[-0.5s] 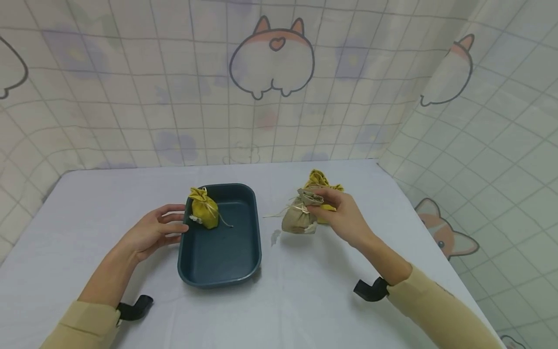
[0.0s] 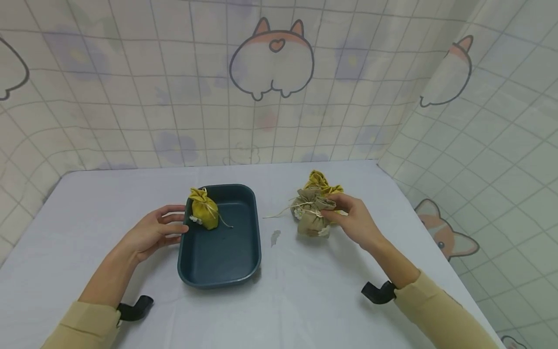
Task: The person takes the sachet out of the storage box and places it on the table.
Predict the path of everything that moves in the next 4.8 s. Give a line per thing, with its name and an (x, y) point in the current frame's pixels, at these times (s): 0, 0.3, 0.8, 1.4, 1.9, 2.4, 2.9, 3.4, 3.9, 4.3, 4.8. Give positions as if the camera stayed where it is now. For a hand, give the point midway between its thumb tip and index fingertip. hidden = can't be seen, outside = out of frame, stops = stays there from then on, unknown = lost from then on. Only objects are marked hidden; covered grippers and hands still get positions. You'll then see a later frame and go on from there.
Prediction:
right hand: (319, 206) (322, 207) (321, 211) (320, 205) (311, 193) (286, 189) (264, 183) (240, 186) (223, 188) (210, 195) (205, 198)

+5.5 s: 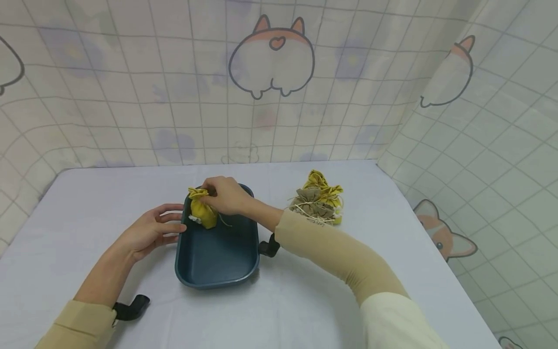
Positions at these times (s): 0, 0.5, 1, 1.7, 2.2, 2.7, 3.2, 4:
yellow cloth sachet: (202, 209) (207, 206) (209, 206) (231, 202) (248, 210) (267, 211) (282, 214) (289, 220)
right hand: (203, 196) (207, 190) (210, 189) (233, 185) (251, 193) (270, 196) (286, 198) (294, 203)

